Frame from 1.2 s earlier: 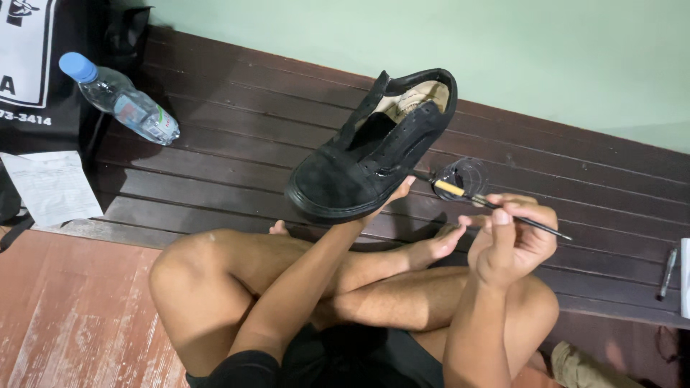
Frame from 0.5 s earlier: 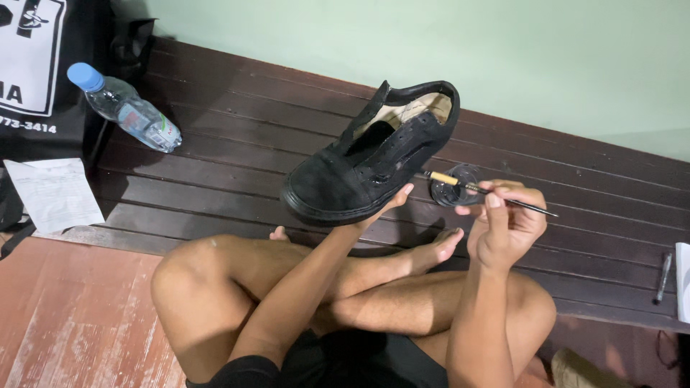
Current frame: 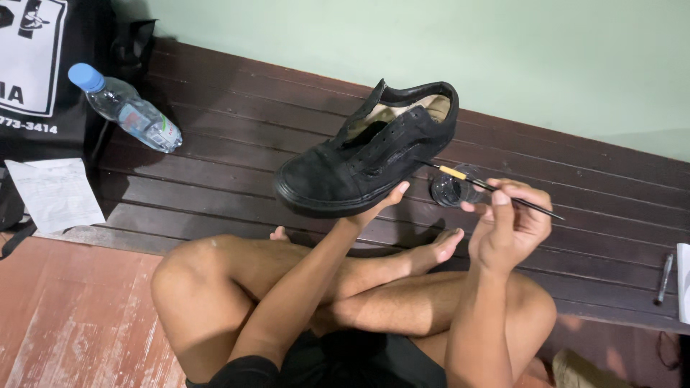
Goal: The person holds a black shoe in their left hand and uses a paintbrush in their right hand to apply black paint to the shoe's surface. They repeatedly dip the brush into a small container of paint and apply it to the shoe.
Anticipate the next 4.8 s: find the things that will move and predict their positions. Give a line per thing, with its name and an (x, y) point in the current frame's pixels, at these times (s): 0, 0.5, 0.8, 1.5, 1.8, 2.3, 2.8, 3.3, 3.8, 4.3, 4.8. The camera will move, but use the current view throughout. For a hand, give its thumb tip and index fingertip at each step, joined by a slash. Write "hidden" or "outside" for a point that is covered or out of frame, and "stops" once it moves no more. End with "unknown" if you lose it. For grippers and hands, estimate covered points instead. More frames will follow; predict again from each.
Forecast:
black paintbrush with yellow band: (489, 189) (468, 214) (466, 215) (459, 225) (458, 220) (485, 203) (494, 209) (461, 215) (443, 232) (444, 235) (451, 231)
left hand: (417, 183)/(400, 150) (412, 178)/(404, 156) (410, 181)/(401, 158) (414, 182)/(402, 157) (413, 183)/(401, 158) (416, 185)/(402, 158) (416, 185)/(398, 158) (412, 185)/(391, 156) (408, 184)/(388, 157) (409, 184)/(392, 160) (411, 188)/(397, 162)
right hand: (502, 192)/(511, 193) (479, 220)/(488, 225) (474, 221)/(482, 223) (459, 233)/(464, 239) (463, 229)/(467, 237) (495, 208)/(499, 214) (512, 214)/(518, 220) (465, 221)/(464, 233) (439, 232)/(439, 247) (440, 237)/(441, 247) (449, 236)/(450, 246)

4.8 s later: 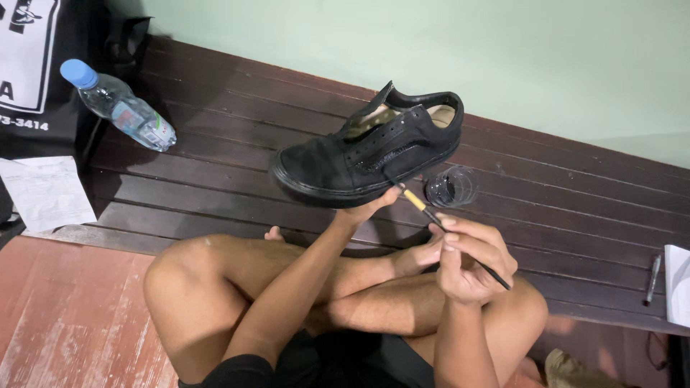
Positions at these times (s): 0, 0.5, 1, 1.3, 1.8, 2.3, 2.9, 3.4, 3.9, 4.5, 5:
black paintbrush with yellow band: (444, 227) (452, 228) (475, 218) (466, 213) (456, 227) (477, 218) (433, 227) (445, 226) (454, 227) (442, 229) (456, 234)
left hand: (405, 187)/(391, 160) (407, 187)/(384, 156) (400, 183)/(372, 149) (390, 186)/(362, 145) (385, 179)/(360, 147) (391, 189)/(361, 155) (410, 189)/(376, 154) (415, 189)/(393, 158) (416, 190)/(398, 161) (420, 185)/(401, 161) (419, 184)/(410, 165)
right hand: (442, 232)/(443, 241) (452, 228)/(453, 238) (484, 222)/(483, 228) (472, 218)/(473, 229) (452, 225)/(448, 236) (479, 221)/(476, 230) (433, 233)/(435, 240) (456, 232)/(457, 237) (464, 233)/(467, 241) (451, 232)/(454, 240) (459, 238)/(463, 244)

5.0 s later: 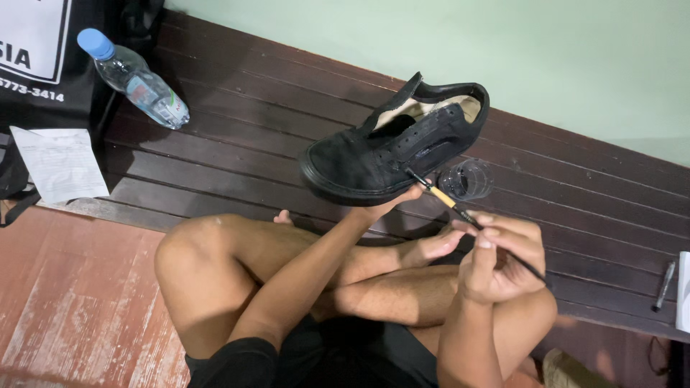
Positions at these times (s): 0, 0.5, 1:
black paintbrush with yellow band: (475, 224) (441, 239) (450, 238)
right hand: (479, 229)/(483, 235) (433, 256)/(433, 253) (441, 240)/(441, 252)

